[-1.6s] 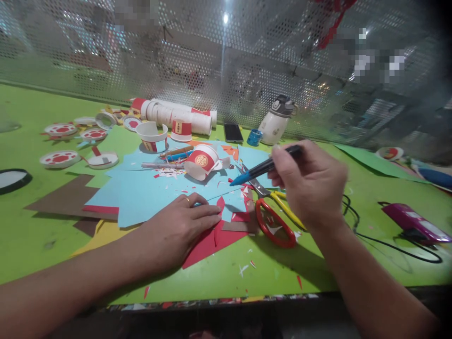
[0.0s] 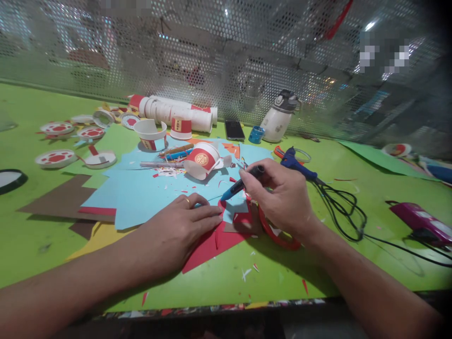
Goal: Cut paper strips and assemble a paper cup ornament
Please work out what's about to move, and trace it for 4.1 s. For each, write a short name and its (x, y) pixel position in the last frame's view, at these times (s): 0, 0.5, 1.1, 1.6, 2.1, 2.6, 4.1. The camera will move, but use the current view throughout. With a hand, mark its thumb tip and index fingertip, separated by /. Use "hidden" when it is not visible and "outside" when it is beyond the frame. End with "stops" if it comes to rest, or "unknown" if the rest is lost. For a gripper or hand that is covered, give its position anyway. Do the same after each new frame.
blue and black pen: (242, 185) (243, 185) (246, 181) (244, 183) (243, 183) (243, 182) (315, 125)
right hand: (242, 175)/(245, 181) (247, 171)/(250, 179) (248, 171)/(250, 179) (246, 173)/(248, 180) (242, 175)/(246, 181) (243, 175)/(246, 181) (331, 113)/(325, 123)

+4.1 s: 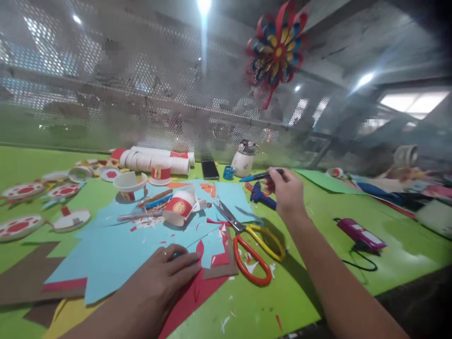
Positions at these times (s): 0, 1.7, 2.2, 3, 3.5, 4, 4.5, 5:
blue and black pen: (260, 176) (232, 167) stops
narrow red paper cutout: (198, 268) (193, 269) (196, 267) (197, 265) (191, 273) (200, 258) (205, 244) (201, 246)
left hand: (186, 281)/(207, 271) (189, 282)/(202, 274) (187, 283)/(198, 275) (187, 283)/(197, 277) (190, 261)/(196, 256) (207, 238)/(202, 248) (212, 237)/(204, 241) (208, 238)/(200, 241)
right hand: (268, 167)/(268, 171) (234, 172)/(236, 170) (211, 242)/(197, 232) (205, 252)/(191, 234) (199, 257)/(188, 228) (204, 238)/(201, 231) (204, 232)/(207, 232) (201, 235)/(206, 239)

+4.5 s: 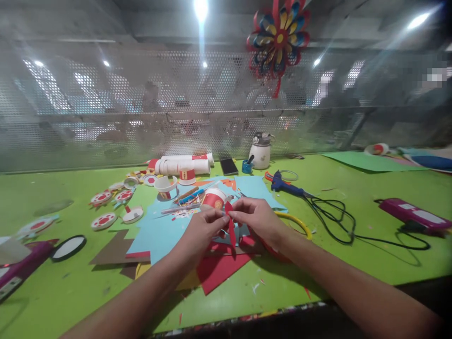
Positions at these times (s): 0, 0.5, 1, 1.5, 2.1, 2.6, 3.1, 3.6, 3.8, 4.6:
narrow red paper cutout: (231, 224) (227, 226) (227, 228) (229, 227) (233, 217) (238, 216) (234, 215) (214, 213) (202, 205) (203, 200)
white paper piece: hidden hidden hidden hidden hidden hidden hidden (228, 204) (228, 204) (215, 210)
cut red and white paper cup: (214, 199) (214, 199) (214, 199) (214, 199) (214, 199) (214, 199) (214, 199) (214, 199) (214, 199) (197, 196)
left hand: (235, 217)/(230, 222) (232, 219)/(227, 223) (234, 224)/(228, 226) (234, 227)/(228, 226) (233, 221)/(228, 218) (135, 174)/(133, 172) (226, 205)/(227, 197) (225, 213)/(225, 204) (213, 204)/(212, 198) (217, 208)/(216, 206)
right hand: (229, 214)/(231, 215) (227, 216)/(231, 220) (226, 218)/(232, 221) (228, 217)/(232, 219) (233, 208)/(237, 211) (236, 203)/(243, 205) (237, 206)/(239, 208) (235, 202)/(232, 201) (233, 202)/(232, 198) (222, 208)/(222, 214)

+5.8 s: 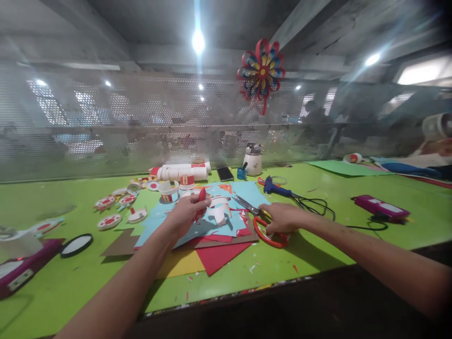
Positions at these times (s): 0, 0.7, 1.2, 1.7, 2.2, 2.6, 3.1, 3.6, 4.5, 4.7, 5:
narrow red paper cutout: (201, 201) (197, 200) (197, 199) (199, 198) (199, 199) (199, 199) (197, 199) (193, 193) (185, 186) (185, 183) (191, 186)
red and yellow handled scissors: (259, 215) (281, 202) (252, 221) (242, 219) (240, 219) (240, 218) (241, 215) (246, 200) (248, 210) (241, 207) (236, 210)
white paper piece: (219, 207) (213, 204) (212, 199) (213, 197) (212, 198) (212, 197) (209, 196) (202, 188) (198, 179) (198, 178) (201, 184)
left hand: (214, 202)/(209, 205) (211, 199)/(206, 201) (211, 195)/(208, 199) (212, 197)/(209, 200) (212, 197)/(209, 201) (213, 197)/(210, 201) (211, 196)/(208, 200) (205, 191)/(206, 188) (199, 184)/(196, 185) (200, 184)/(197, 184) (206, 187)/(205, 187)
right hand: (268, 231)/(260, 212) (280, 217)/(274, 210) (250, 211)/(250, 230) (239, 212)/(241, 228) (236, 211)/(241, 229) (235, 212)/(240, 229) (236, 209)/(240, 227) (237, 203)/(245, 209) (239, 216)/(244, 222) (233, 212)/(237, 223) (228, 209)/(229, 221)

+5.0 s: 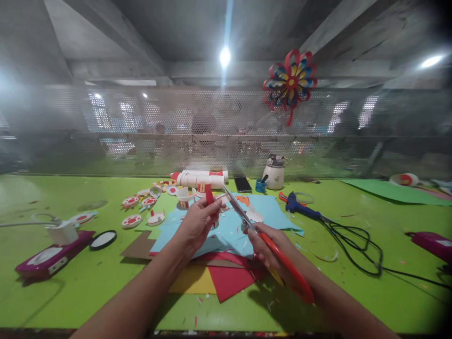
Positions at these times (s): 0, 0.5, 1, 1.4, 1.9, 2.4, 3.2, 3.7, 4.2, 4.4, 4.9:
narrow red paper cutout: (210, 198) (209, 197) (209, 198) (209, 199) (212, 205) (216, 215) (229, 222) (218, 212) (220, 227) (218, 219) (214, 215)
red and yellow handled scissors: (257, 234) (256, 235) (255, 234) (256, 234) (260, 234) (270, 256) stops
white paper piece: (221, 199) (221, 200) (221, 201) (222, 200) (224, 204) (229, 210) (239, 217) (238, 217) (240, 215) (236, 217) (233, 213)
left hand: (225, 201)/(223, 201) (225, 201)/(225, 201) (225, 202)/(224, 202) (225, 203)/(223, 204) (227, 206)/(225, 208) (231, 212)/(227, 214) (232, 220)/(235, 215) (227, 215)/(223, 212) (235, 217)/(229, 221) (239, 218)/(230, 221) (235, 214)/(230, 222)
right hand: (247, 230)/(247, 242) (245, 232)/(245, 242) (246, 231)/(245, 243) (246, 231)/(245, 242) (247, 234)/(252, 246) (269, 245)/(262, 230) (242, 213)/(245, 218) (243, 212)/(246, 217) (241, 212)/(243, 217) (237, 211)/(239, 219) (292, 204)/(294, 199)

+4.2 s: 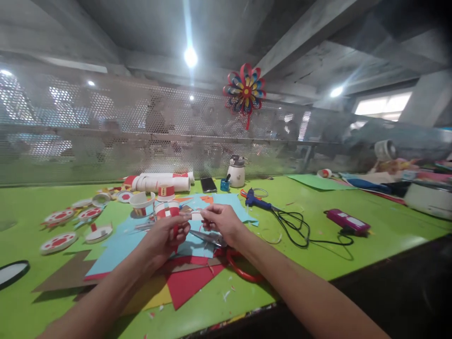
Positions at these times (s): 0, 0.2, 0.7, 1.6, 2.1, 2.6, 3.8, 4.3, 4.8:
narrow red paper cutout: (176, 231) (174, 222) (169, 219) stops
blue hot glue gun: (255, 201) (255, 201) (250, 199) (271, 169) (235, 185) (225, 208) stops
white paper piece: (197, 216) (194, 218) (191, 214) stops
right hand: (198, 212)/(201, 217) (194, 212)/(198, 220) (249, 199)/(251, 195) (269, 180)/(272, 171) (235, 187)/(229, 190) (231, 210)/(226, 222) (227, 213)/(228, 228) stops

